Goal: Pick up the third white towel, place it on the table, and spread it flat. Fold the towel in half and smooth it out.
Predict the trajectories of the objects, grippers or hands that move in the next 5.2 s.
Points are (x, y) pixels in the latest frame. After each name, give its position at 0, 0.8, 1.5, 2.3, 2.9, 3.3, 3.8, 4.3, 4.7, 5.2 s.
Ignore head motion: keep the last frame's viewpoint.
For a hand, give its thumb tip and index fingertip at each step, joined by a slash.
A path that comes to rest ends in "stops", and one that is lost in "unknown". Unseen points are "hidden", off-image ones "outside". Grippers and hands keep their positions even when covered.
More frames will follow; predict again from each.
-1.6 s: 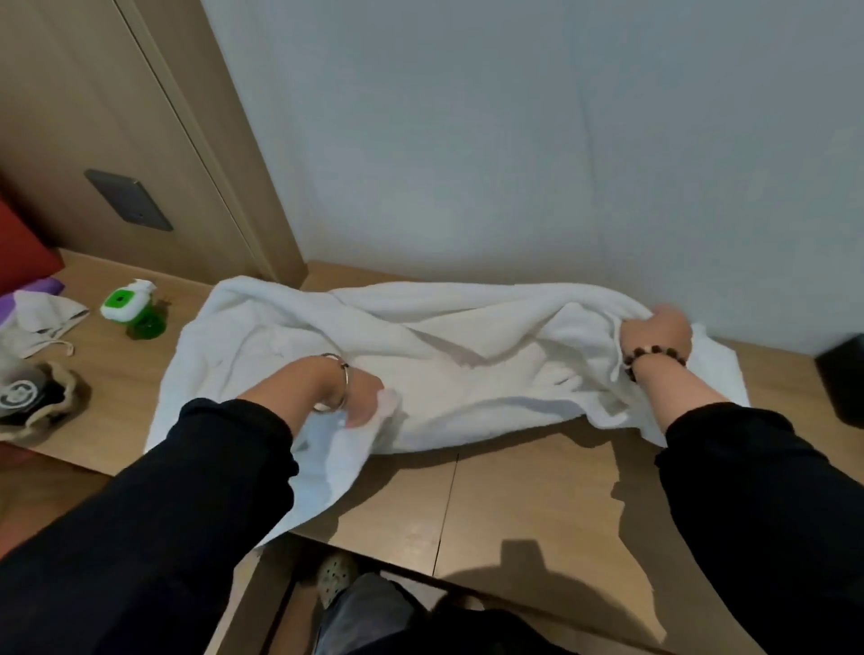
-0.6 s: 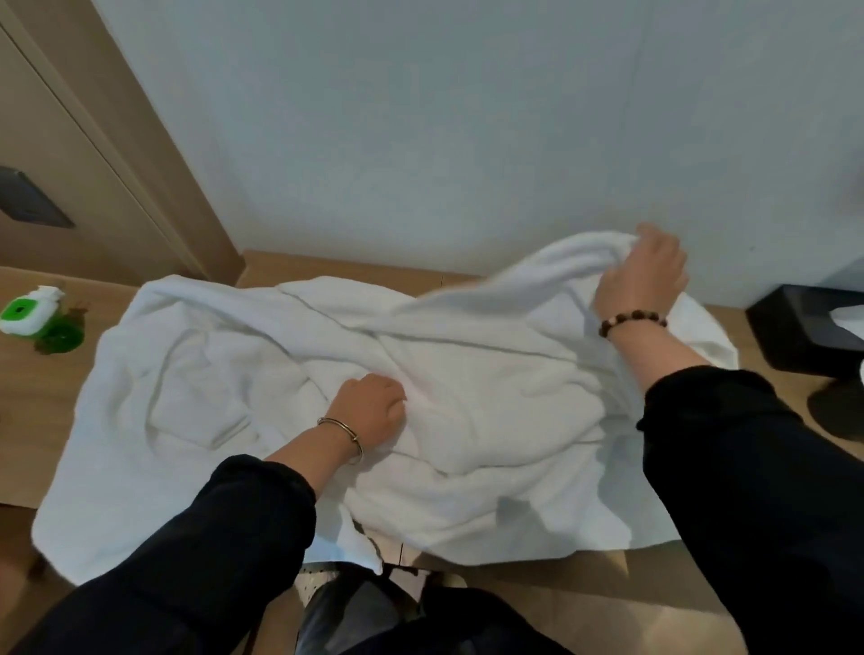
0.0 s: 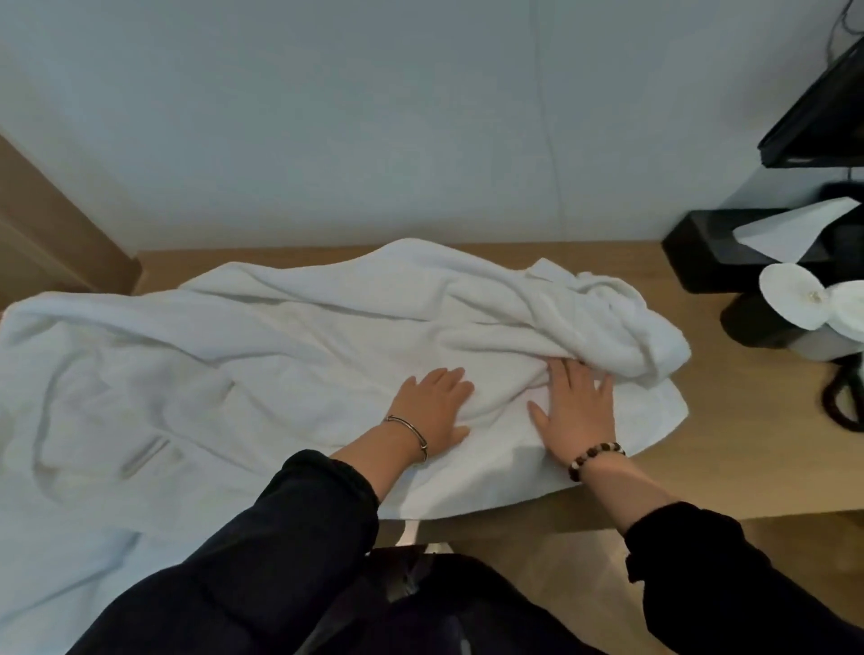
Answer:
large white towel: (324, 378) (374, 367) (351, 359) (350, 370) (346, 368) (378, 402) (328, 370) (305, 340) (313, 341) (273, 358)
left hand: (464, 423)/(468, 378) (435, 360)/(443, 351) (436, 343)/(435, 346) (435, 388)/(431, 341) (426, 395)/(435, 349) (336, 367)/(344, 346) (107, 426)/outside (66, 419)/(68, 369) (91, 423)/(82, 419) outside
right hand: (533, 399)/(551, 360) (598, 351)/(627, 353) (590, 296)/(612, 268) (615, 378)/(615, 358) (533, 372)/(535, 376) (435, 350)/(432, 346) (186, 390)/(194, 320) (229, 336)/(230, 333) (251, 361)/(260, 311) (99, 397)/(74, 349)

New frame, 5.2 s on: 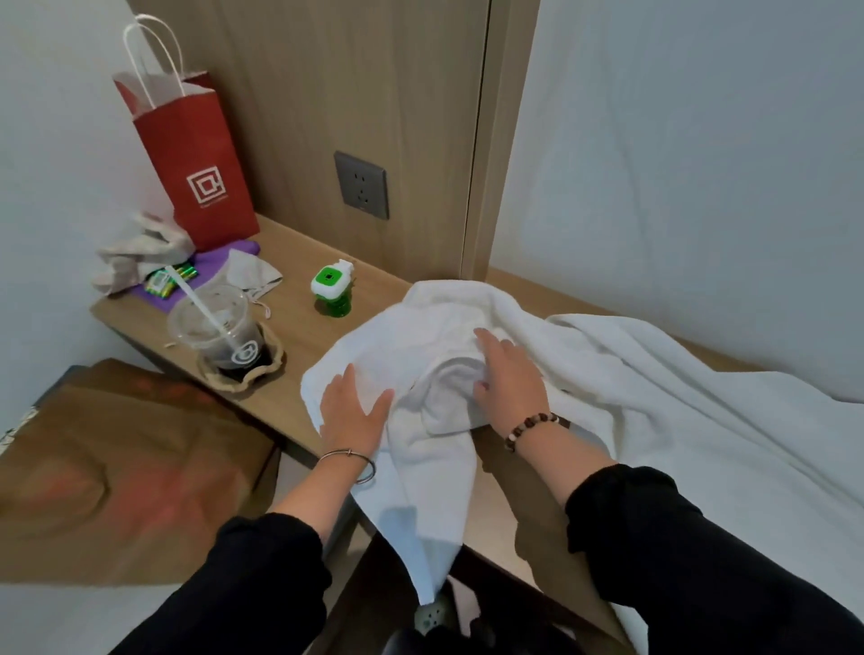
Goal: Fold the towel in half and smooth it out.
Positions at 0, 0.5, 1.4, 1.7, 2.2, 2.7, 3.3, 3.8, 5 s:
large white towel: (635, 425) (629, 472) (604, 487) (580, 493) (564, 467) (530, 466) (532, 460) (531, 467) (553, 457)
left hand: (386, 388)/(342, 366) (383, 396)/(341, 375) (437, 388)/(428, 413) (423, 388)/(390, 341) (421, 402)/(384, 348) (420, 438)/(416, 408) (409, 435)/(374, 451) (411, 425)/(392, 386) (423, 311)/(417, 325)
right hand: (478, 381)/(477, 337) (475, 473)/(473, 470) (516, 461)/(524, 442) (505, 374)/(516, 371) (578, 308)/(583, 293) (441, 365)/(451, 338) (506, 330)/(509, 330) (471, 346)/(469, 357) (555, 285)/(576, 273)

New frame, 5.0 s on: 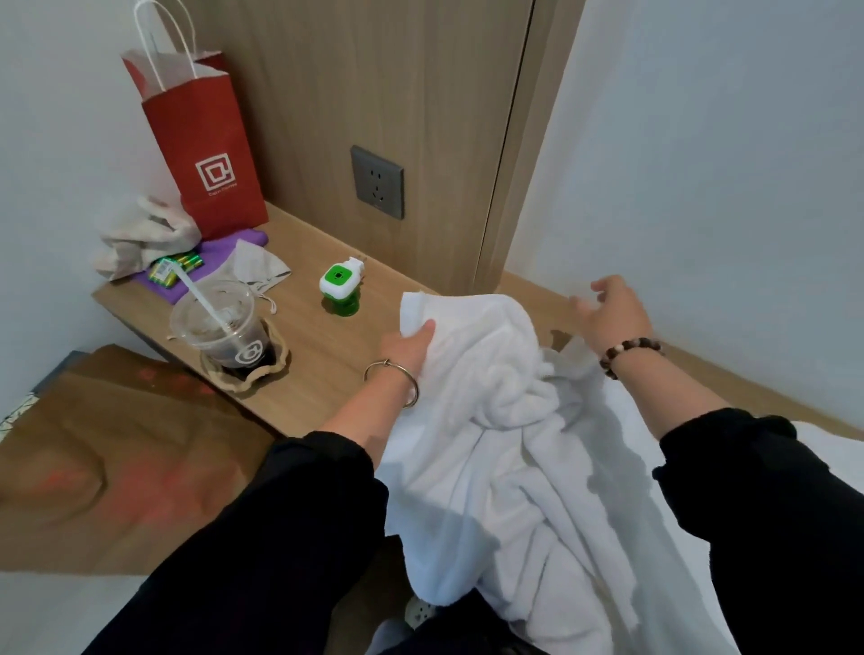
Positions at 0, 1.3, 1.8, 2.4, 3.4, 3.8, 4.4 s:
large white towel: (560, 479) (816, 550) (808, 586) (771, 577) outside (833, 606) (839, 606)
left hand: (432, 320)/(424, 334) (782, 294)/(817, 322) (816, 468)/(797, 465) (803, 440)/(767, 432) outside (834, 491)/(837, 499) (841, 489)/(846, 507)
right hand: (570, 298)/(592, 287) (664, 491)/(667, 462) outside outside outside (863, 510)/outside outside

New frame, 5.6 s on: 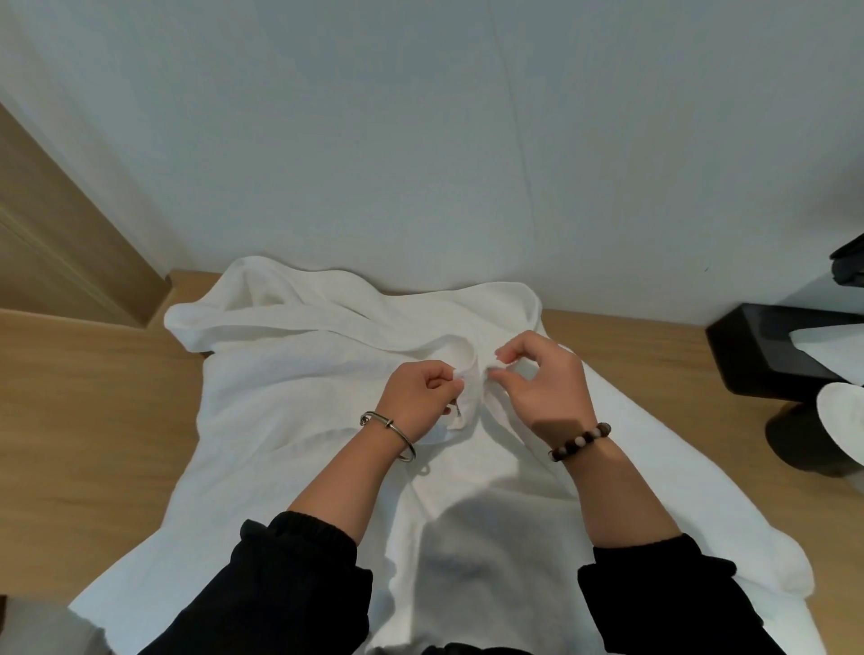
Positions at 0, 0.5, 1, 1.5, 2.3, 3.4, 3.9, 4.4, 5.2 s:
large white towel: (452, 479) (453, 481) (454, 482) (451, 479) (384, 502) outside outside outside outside
left hand: (457, 381)/(457, 391) (461, 386)/(469, 388) (469, 393)/(470, 398) (462, 394)/(465, 392) (330, 397)/(310, 426) outside outside outside (11, 457)/outside
right hand: (488, 369)/(501, 367) (473, 381)/(477, 384) (477, 380)/(476, 369) (480, 384)/(484, 382) (385, 375)/(394, 355) outside outside outside (126, 645)/outside

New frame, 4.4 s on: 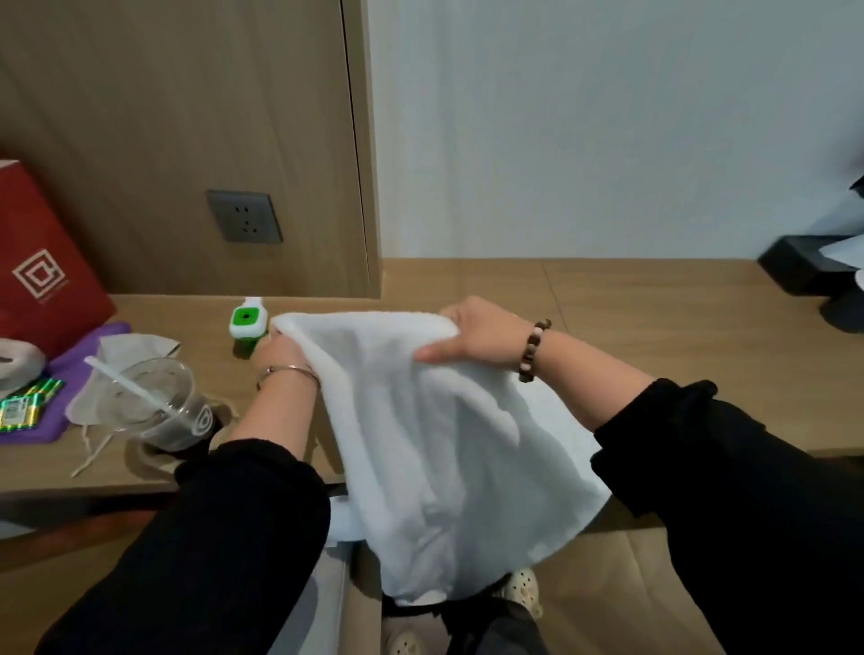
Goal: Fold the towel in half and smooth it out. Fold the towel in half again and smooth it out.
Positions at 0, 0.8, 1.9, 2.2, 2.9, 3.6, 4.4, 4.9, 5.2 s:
large white towel: (445, 452) (489, 471) (485, 507) (476, 508) (463, 514) (459, 493) (513, 491) (508, 513) (503, 527)
left hand: (273, 333)/(280, 340) (405, 358)/(411, 372) (486, 369)/(498, 396) (472, 382)/(478, 406) (472, 376)/(467, 400) (440, 352)/(437, 369) (423, 407)/(424, 419) (383, 396)/(383, 401) (486, 474)/(505, 388)
right hand: (414, 365)/(440, 363) (539, 452)/(547, 468) (498, 482)/(496, 461) (528, 510)/(533, 517) (508, 468)/(526, 473) (502, 447)/(507, 438) (585, 397)/(600, 438) (545, 420)/(615, 428) (508, 426)/(569, 438)

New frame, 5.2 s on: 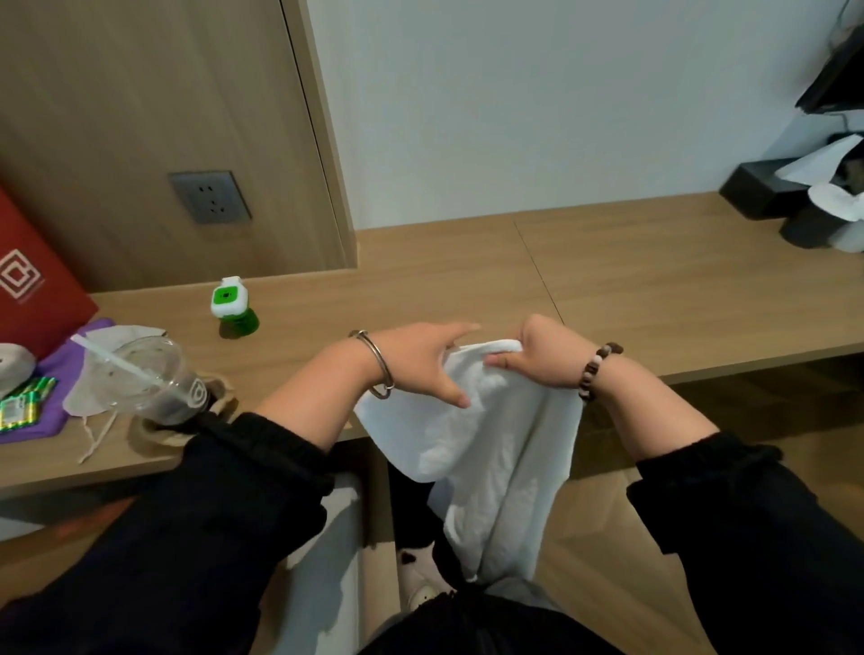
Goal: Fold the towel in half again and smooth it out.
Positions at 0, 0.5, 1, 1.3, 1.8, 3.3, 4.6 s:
large white towel: (486, 446) (478, 444) (493, 432) (543, 436) (551, 288) (542, 301) (555, 302)
left hand: (465, 400)/(477, 324) (512, 353)/(507, 361) (423, 320)/(409, 317) (396, 315)/(397, 317) (427, 113)/(426, 107) (537, 273)/(531, 254) (437, 369)/(409, 377)
right hand: (482, 356)/(537, 356) (519, 413)/(527, 399) (572, 380)/(589, 378) (622, 355)/(625, 359) (701, 158)/(689, 151) (616, 182)/(619, 174) (510, 324)/(511, 299)

